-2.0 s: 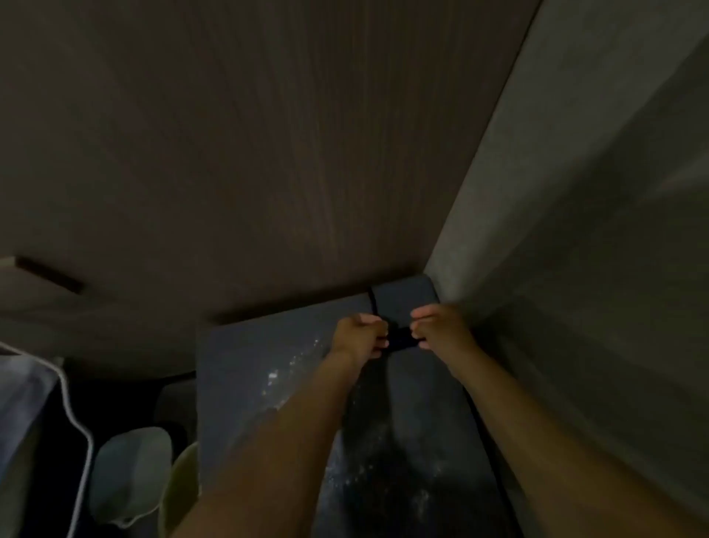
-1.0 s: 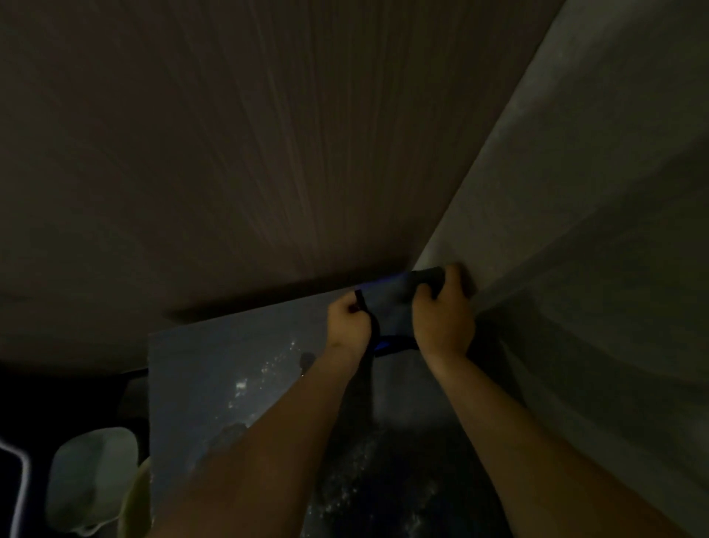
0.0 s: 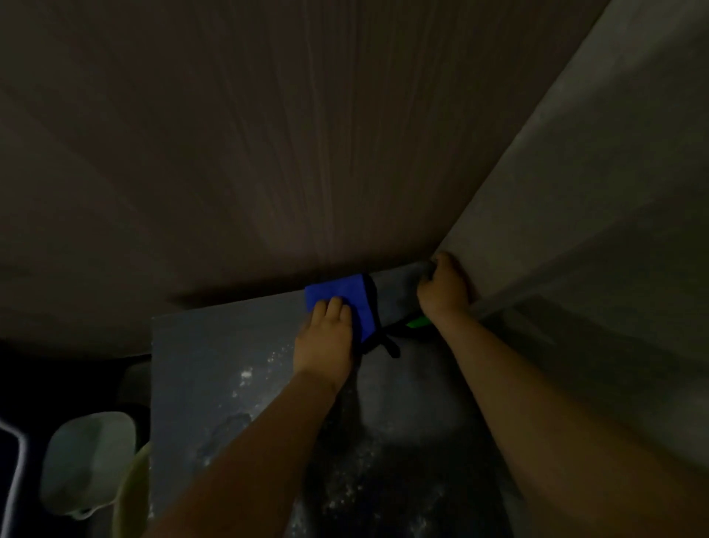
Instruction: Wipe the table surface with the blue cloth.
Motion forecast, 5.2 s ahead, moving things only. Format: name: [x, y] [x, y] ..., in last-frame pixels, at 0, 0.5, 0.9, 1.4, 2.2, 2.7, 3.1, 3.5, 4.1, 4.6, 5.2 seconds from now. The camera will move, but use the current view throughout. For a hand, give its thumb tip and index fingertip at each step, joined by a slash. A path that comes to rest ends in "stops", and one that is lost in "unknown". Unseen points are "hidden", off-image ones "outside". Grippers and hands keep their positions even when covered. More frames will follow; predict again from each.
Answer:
blue cloth: [342, 311] [340, 309] [336, 311] [292, 319] [208, 338] [168, 347] [164, 348] [160, 379] [164, 408] [207, 406] [252, 401]
left hand: [348, 332]/[347, 298] [374, 351]/[353, 295] [365, 345]/[347, 294] [327, 354]/[302, 299] [246, 375]/[223, 315] [207, 379]/[185, 322] [206, 384]/[185, 323] [204, 421]/[180, 352] [213, 451]/[185, 380] [258, 451]/[228, 377] [302, 447]/[272, 372]
right hand: [427, 273]/[433, 254] [361, 330]/[342, 294] [360, 336]/[343, 292] [305, 345]/[299, 299] [224, 362]/[217, 317] [183, 364]/[182, 324] [181, 366]/[181, 323] [174, 398]/[174, 353] [181, 431]/[179, 376] [226, 424]/[222, 376] [266, 417]/[264, 371]

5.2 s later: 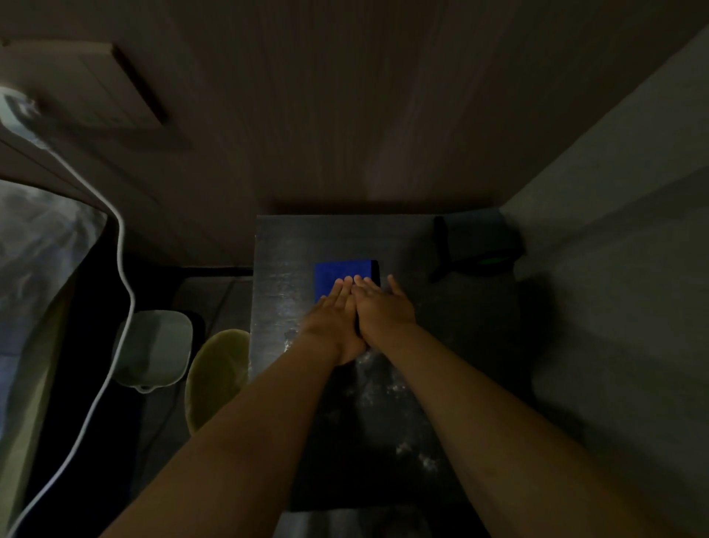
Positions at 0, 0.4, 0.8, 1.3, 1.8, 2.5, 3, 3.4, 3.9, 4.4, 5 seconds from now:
blue cloth: [346, 291] [373, 292] [399, 296] [422, 300] [447, 301] [486, 301] [492, 302] [492, 321] [493, 336] [492, 337] [456, 344]
left hand: [381, 335]/[358, 275] [405, 338]/[384, 277] [429, 339]/[409, 282] [454, 344]/[433, 286] [479, 346]/[458, 288] [511, 347]/[497, 289] [521, 348]/[502, 289] [517, 373]/[501, 309] [511, 388]/[502, 325] [509, 393]/[498, 326] [478, 397]/[463, 330]
right hand: [353, 308]/[350, 274] [379, 311]/[376, 276] [406, 312]/[402, 279] [431, 317]/[425, 284] [458, 319]/[450, 286] [497, 329]/[491, 287] [506, 325]/[497, 286] [506, 345]/[499, 305] [508, 367]/[501, 323] [499, 367]/[496, 324] [460, 373]/[455, 329]

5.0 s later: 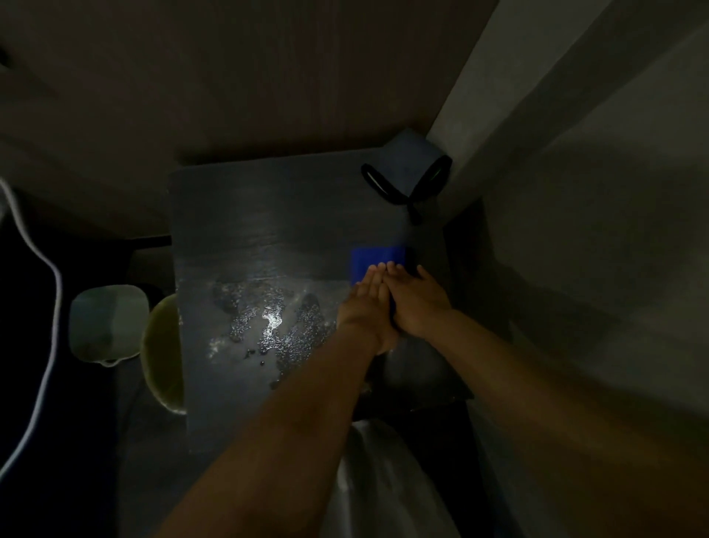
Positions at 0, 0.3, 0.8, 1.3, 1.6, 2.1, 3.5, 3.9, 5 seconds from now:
blue cloth: [380, 276] [352, 284] [304, 297] [261, 308] [227, 319] [186, 336] [230, 290] [172, 323] [213, 362]
left hand: [403, 322]/[386, 262] [380, 326]/[359, 268] [330, 330]/[308, 280] [295, 342]/[264, 289] [265, 352]/[232, 301] [221, 367]/[195, 321] [252, 327]/[233, 276] [204, 358]/[174, 308] [238, 413]/[225, 349]
right hand: [384, 301]/[380, 263] [362, 310]/[355, 269] [308, 317]/[305, 279] [272, 332]/[261, 291] [242, 343]/[227, 302] [206, 359]/[191, 320] [243, 313]/[234, 275] [182, 344]/[174, 304] [227, 388]/[217, 344]

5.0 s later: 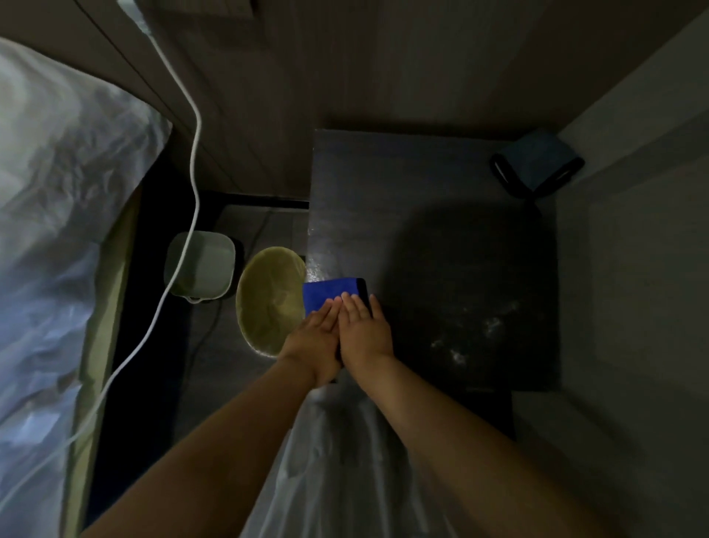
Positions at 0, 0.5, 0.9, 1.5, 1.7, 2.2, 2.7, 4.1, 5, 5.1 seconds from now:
blue cloth: [335, 305] [390, 305] [429, 306] [474, 307] [481, 308] [514, 311] [533, 318] [523, 357] [486, 357] [486, 357]
left hand: [353, 354]/[347, 296] [413, 352]/[404, 297] [450, 350]/[443, 300] [480, 356]/[483, 304] [491, 357]/[491, 304] [519, 358]/[522, 307] [540, 362]/[541, 312] [510, 401]/[528, 351] [494, 405]/[489, 349] [496, 407]/[489, 350]
right hand: [343, 331]/[338, 291] [397, 333]/[393, 289] [438, 331]/[432, 292] [481, 329]/[477, 291] [488, 331]/[483, 292] [531, 333]/[520, 299] [550, 348]/[538, 304] [541, 395]/[531, 345] [498, 394]/[487, 346] [496, 395]/[488, 346]

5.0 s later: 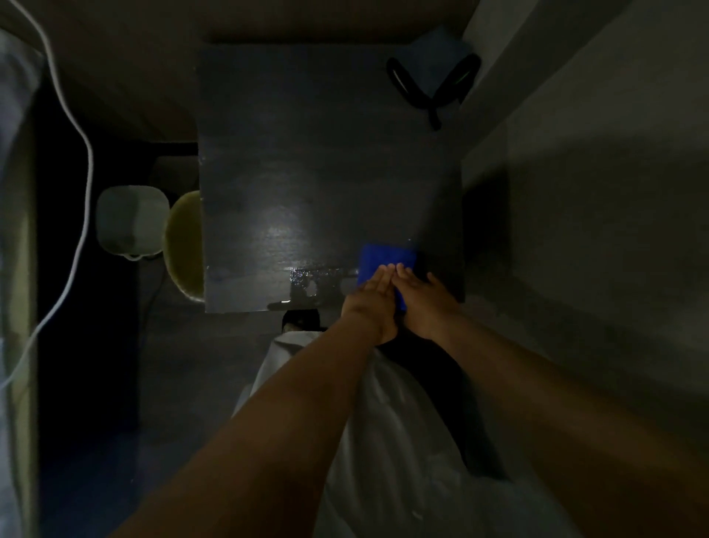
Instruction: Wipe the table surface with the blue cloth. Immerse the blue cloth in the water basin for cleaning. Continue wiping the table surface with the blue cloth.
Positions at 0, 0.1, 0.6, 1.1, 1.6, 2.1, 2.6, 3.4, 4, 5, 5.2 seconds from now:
blue cloth: [389, 273] [388, 273] [363, 280] [324, 286] [295, 286] [275, 282] [285, 286] [143, 211] [163, 219] [269, 248] [273, 246]
left hand: [395, 316]/[392, 265] [397, 317]/[392, 266] [372, 331]/[374, 273] [329, 336]/[335, 280] [297, 334]/[310, 281] [284, 320]/[294, 289] [267, 287]/[258, 273] [124, 227]/[113, 221] [153, 227]/[133, 223] [260, 292]/[269, 246] [268, 293]/[275, 246]
right hand: [399, 306]/[392, 264] [398, 307]/[393, 263] [369, 312]/[370, 270] [325, 324]/[331, 277] [294, 320]/[305, 279] [305, 276]/[308, 273] [304, 278]/[309, 268] [166, 206]/[173, 199] [183, 202]/[191, 201] [271, 292]/[269, 248] [273, 295]/[275, 246]

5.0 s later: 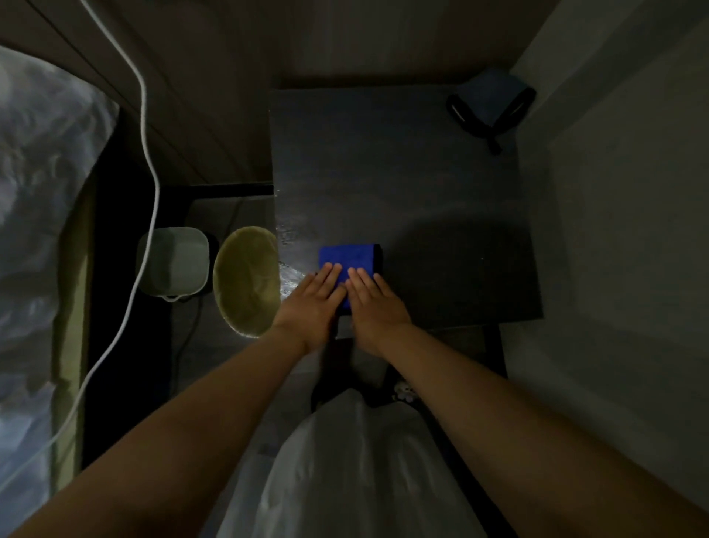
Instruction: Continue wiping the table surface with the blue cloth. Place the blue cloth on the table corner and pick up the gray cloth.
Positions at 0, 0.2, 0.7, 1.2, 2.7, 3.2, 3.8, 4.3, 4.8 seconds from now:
blue cloth: [349, 273] [353, 271] [418, 255] [496, 252] [470, 211] [498, 156] [497, 143] [494, 139] [493, 132]
gray cloth with black trim: [491, 101] [491, 101] [491, 101] [491, 101] [491, 101] [491, 101] [487, 86] [475, 102] [484, 53]
left hand: [341, 318]/[349, 271] [348, 319]/[353, 271] [411, 294]/[418, 255] [490, 292]/[495, 255] [460, 248]/[469, 212] [499, 193]/[495, 158] [495, 173]/[490, 137] [495, 168]/[492, 137] [508, 167]/[491, 124]
right hand: [352, 317]/[347, 273] [356, 321]/[353, 271] [424, 299]/[416, 255] [501, 300]/[493, 253] [458, 251]/[465, 214] [496, 193]/[494, 160] [521, 66]/[516, 78] [502, 81]/[504, 92] [509, 25]/[505, 29]

